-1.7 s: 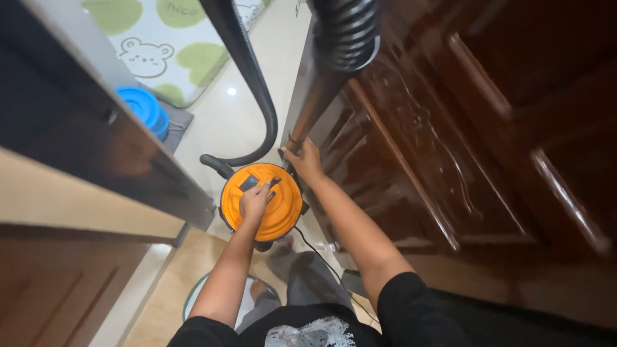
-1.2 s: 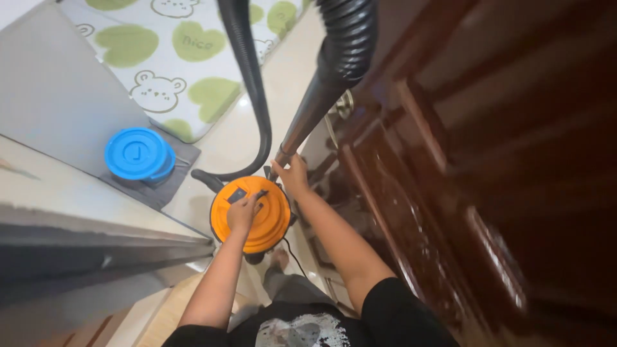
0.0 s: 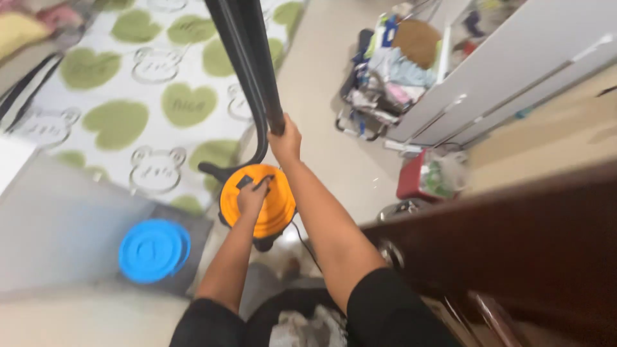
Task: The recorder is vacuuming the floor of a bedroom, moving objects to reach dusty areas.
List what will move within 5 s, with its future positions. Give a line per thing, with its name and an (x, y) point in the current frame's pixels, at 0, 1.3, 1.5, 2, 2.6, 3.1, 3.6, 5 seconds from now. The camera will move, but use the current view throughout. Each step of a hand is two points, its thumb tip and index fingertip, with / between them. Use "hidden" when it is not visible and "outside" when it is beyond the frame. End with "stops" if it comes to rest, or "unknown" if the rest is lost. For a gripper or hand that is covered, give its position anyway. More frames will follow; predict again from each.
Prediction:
orange canister vacuum cleaner: (257, 201) (294, 157) (295, 154) (302, 156) (301, 152) (304, 148) stops
black vacuum wand with hose: (270, 101) (325, 88) (327, 94) (326, 79) (331, 82) (337, 78) (369, 84) (387, 76)
left hand: (268, 180)/(261, 189) (302, 146)/(300, 145) (306, 144)/(305, 143) (309, 148)/(307, 143) (307, 145)/(306, 141) (309, 139)/(310, 131) (337, 97)/(340, 89) (375, 82)/(383, 73)
right hand: (270, 131)/(279, 114) (318, 84)/(319, 75) (315, 81)/(317, 75) (316, 72)/(317, 65) (317, 80)/(319, 72) (321, 74)/(326, 68) (354, 77)/(366, 73) (386, 77)/(402, 77)

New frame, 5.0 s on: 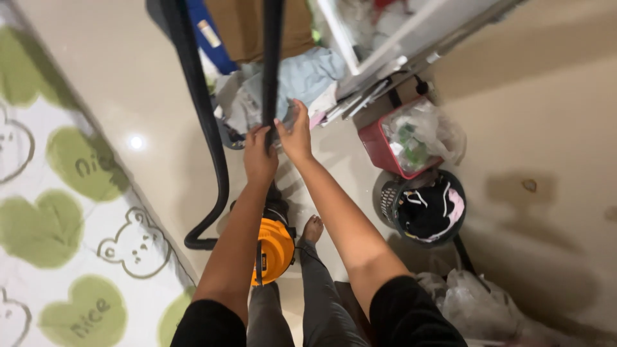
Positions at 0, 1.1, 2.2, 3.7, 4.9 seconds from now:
black vacuum wand with hose: (270, 101) (315, 154) (315, 154) (315, 154) (278, 141)
left hand: (270, 148)/(267, 127) (406, 153)/(428, 136) (391, 155)/(405, 138) (382, 165)/(390, 159) (224, 227)/(226, 212)
right hand: (276, 120)/(296, 99) (421, 144)/(420, 140) (401, 156)/(411, 135) (400, 171)/(414, 151) (256, 172)/(271, 141)

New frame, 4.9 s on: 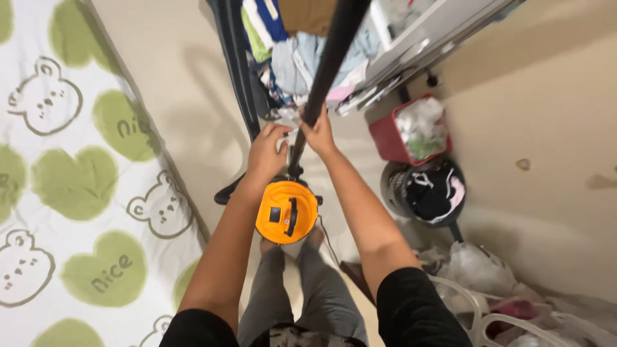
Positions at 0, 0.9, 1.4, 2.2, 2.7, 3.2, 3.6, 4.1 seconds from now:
black vacuum wand with hose: (316, 101) (334, 163) (316, 162) (275, 204) (201, 102) (137, 62) (161, 46) (191, 70)
left hand: (286, 143)/(290, 131) (342, 179)/(346, 165) (351, 181)/(339, 168) (95, 281)/(37, 272) (92, 271)/(73, 245) (152, 154)/(123, 132) (192, 118)/(167, 95) (225, 143)/(220, 136)
right hand: (298, 122)/(314, 97) (341, 162)/(343, 153) (339, 181)/(343, 159) (138, 240)/(119, 233) (80, 244)/(76, 241) (151, 218)/(161, 179) (174, 170)/(192, 128) (225, 136)/(227, 126)

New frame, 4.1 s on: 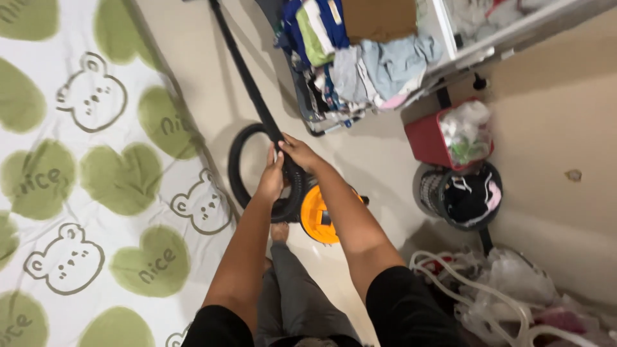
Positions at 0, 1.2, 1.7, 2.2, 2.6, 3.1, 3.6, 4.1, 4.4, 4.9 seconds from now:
orange canister vacuum cleaner: (328, 213) (344, 196) (352, 193) (361, 186) stops
black vacuum wand with hose: (246, 75) (298, 119) (294, 109) (295, 107) (290, 97) (276, 86) (238, 42) outside outside outside
left hand: (280, 151)/(273, 143) (334, 185)/(311, 172) (327, 177)/(306, 166) (327, 176)/(307, 164) (326, 174)/(305, 162) (313, 165)/(293, 153) (257, 124)/(256, 118) (238, 46)/(244, 54) outside/(241, 2) outside
right hand: (280, 143)/(279, 133) (363, 198)/(366, 191) (374, 194)/(387, 190) (353, 207)/(356, 192) (350, 207)/(357, 193) (354, 181)/(360, 173) (264, 125)/(267, 118) (241, 38)/(239, 31) outside outside

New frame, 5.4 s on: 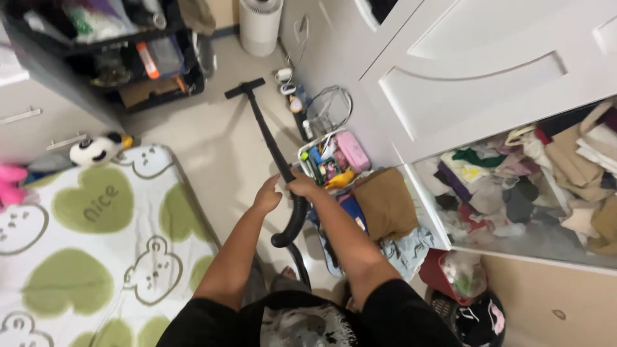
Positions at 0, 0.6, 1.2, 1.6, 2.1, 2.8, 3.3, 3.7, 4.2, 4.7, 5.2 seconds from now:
black vacuum wand with hose: (269, 140) (224, 163) (170, 162) (157, 168) (168, 168) (200, 175) (218, 154) (228, 149) (296, 163) (279, 118) (284, 80)
left hand: (281, 192)/(278, 173) (265, 206)/(267, 192) (208, 202)/(210, 194) (190, 215)/(193, 205) (204, 214)/(205, 201) (239, 223)/(238, 204) (256, 204)/(255, 185) (255, 196)/(258, 178) (316, 216)/(321, 197) (295, 173)/(301, 153) (293, 132)/(301, 119)
right hand: (286, 188)/(288, 171) (269, 221)/(261, 196) (207, 220)/(206, 195) (187, 236)/(191, 205) (198, 229)/(205, 201) (234, 231)/(233, 207) (250, 206)/(247, 191) (253, 196)/(253, 180) (316, 217)/(313, 205) (294, 170)/(296, 156) (291, 128)/(292, 119)

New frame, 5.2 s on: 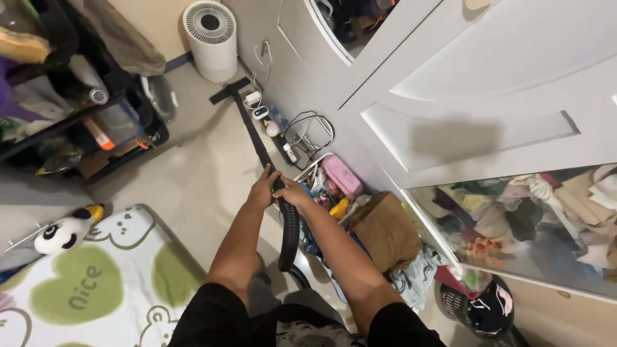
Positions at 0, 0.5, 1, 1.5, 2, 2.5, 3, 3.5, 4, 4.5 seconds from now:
black vacuum wand with hose: (255, 137) (263, 131) (263, 134) (226, 149) (221, 118) (241, 129) (281, 160) (316, 179) (328, 183) (330, 181)
left hand: (276, 187)/(282, 172) (289, 186)/(292, 167) (286, 188)/(288, 168) (266, 194)/(261, 174) (258, 176)/(252, 147) (281, 192)/(276, 160) (318, 205)/(315, 179) (357, 217)/(356, 199) (374, 228)/(379, 218) (368, 226)/(377, 215)
right hand: (274, 193)/(273, 178) (290, 190)/(289, 173) (284, 191)/(285, 172) (263, 203)/(259, 183) (255, 174)/(252, 147) (287, 185)/(281, 160) (330, 206)/(318, 187) (368, 218)/(368, 213) (394, 240)/(394, 232) (385, 244)/(392, 228)

